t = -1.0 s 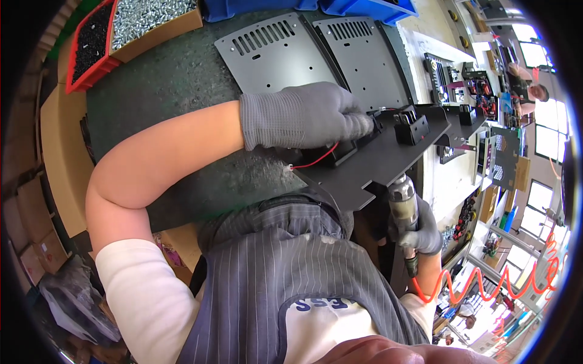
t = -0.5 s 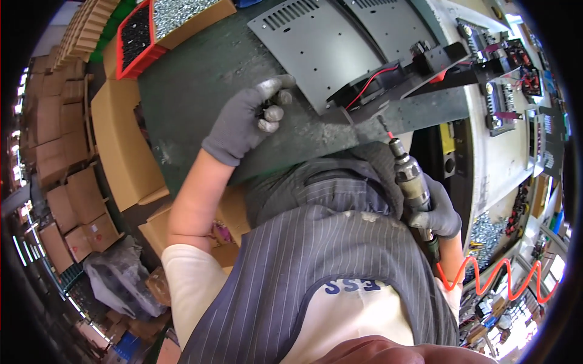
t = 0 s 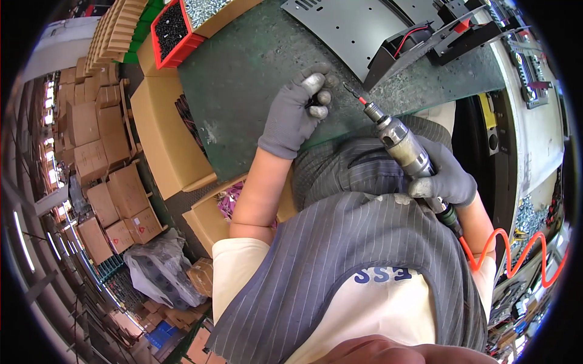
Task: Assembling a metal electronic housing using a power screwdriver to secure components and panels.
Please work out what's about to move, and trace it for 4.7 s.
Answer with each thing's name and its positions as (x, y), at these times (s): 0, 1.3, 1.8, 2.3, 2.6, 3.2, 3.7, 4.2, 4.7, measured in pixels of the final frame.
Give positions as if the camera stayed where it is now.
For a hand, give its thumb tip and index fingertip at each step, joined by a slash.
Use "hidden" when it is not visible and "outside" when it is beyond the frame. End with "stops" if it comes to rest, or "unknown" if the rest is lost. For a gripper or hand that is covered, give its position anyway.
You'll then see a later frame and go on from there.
pneumatic screwdriver: (409, 155) (432, 182) (424, 156) (414, 151) (415, 143) (411, 158) (409, 166) (424, 177) (436, 166)
metal housing panel with fan and red switch: (396, 50) (396, 50) (384, 40) (387, 39) (385, 38) (398, 38) stops
left hand: (320, 76)/(327, 67) (326, 86)/(340, 79) (371, 82)/(361, 66) (365, 83)/(364, 71) (364, 85)/(364, 66) (314, 70)/(332, 62) (329, 77)/(336, 106) (360, 91)/(357, 106) (348, 86)/(344, 98)
right hand: (409, 195)/(401, 153) (439, 238)/(415, 171) (425, 186)/(415, 152) (413, 179)/(403, 143) (414, 170)/(404, 141) (410, 197)/(402, 156) (410, 211)/(397, 165) (425, 217)/(408, 176) (430, 207)/(419, 162)

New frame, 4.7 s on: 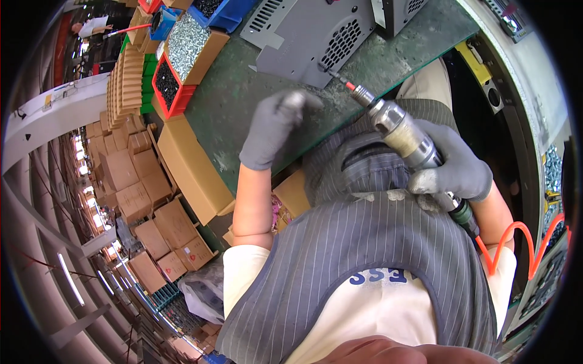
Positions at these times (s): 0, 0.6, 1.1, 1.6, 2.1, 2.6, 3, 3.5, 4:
pneumatic screwdriver: (412, 146) (402, 128) (395, 148) (397, 153) (408, 151) (431, 112) (424, 102) (427, 96) (478, 139)
metal housing panel with fan and red switch: (314, 35) (313, 34) (313, 36) (313, 36) (313, 36) (313, 36) (310, 40) (314, 45) (318, 49)
left hand: (307, 96)/(314, 106) (281, 58)/(290, 61) (294, 93)/(313, 83) (311, 90)/(338, 87) (324, 86)/(350, 85) (323, 108)/(325, 98) (322, 38)/(329, 36) (296, 8)/(307, 11) outside
right hand: (411, 191)/(397, 146) (400, 169)/(387, 128) (397, 189)/(387, 149) (397, 197)/(386, 145) (419, 197)/(396, 156) (431, 147)/(421, 107) (425, 128)/(415, 101) (435, 129)/(419, 98) (476, 168)/(470, 137)

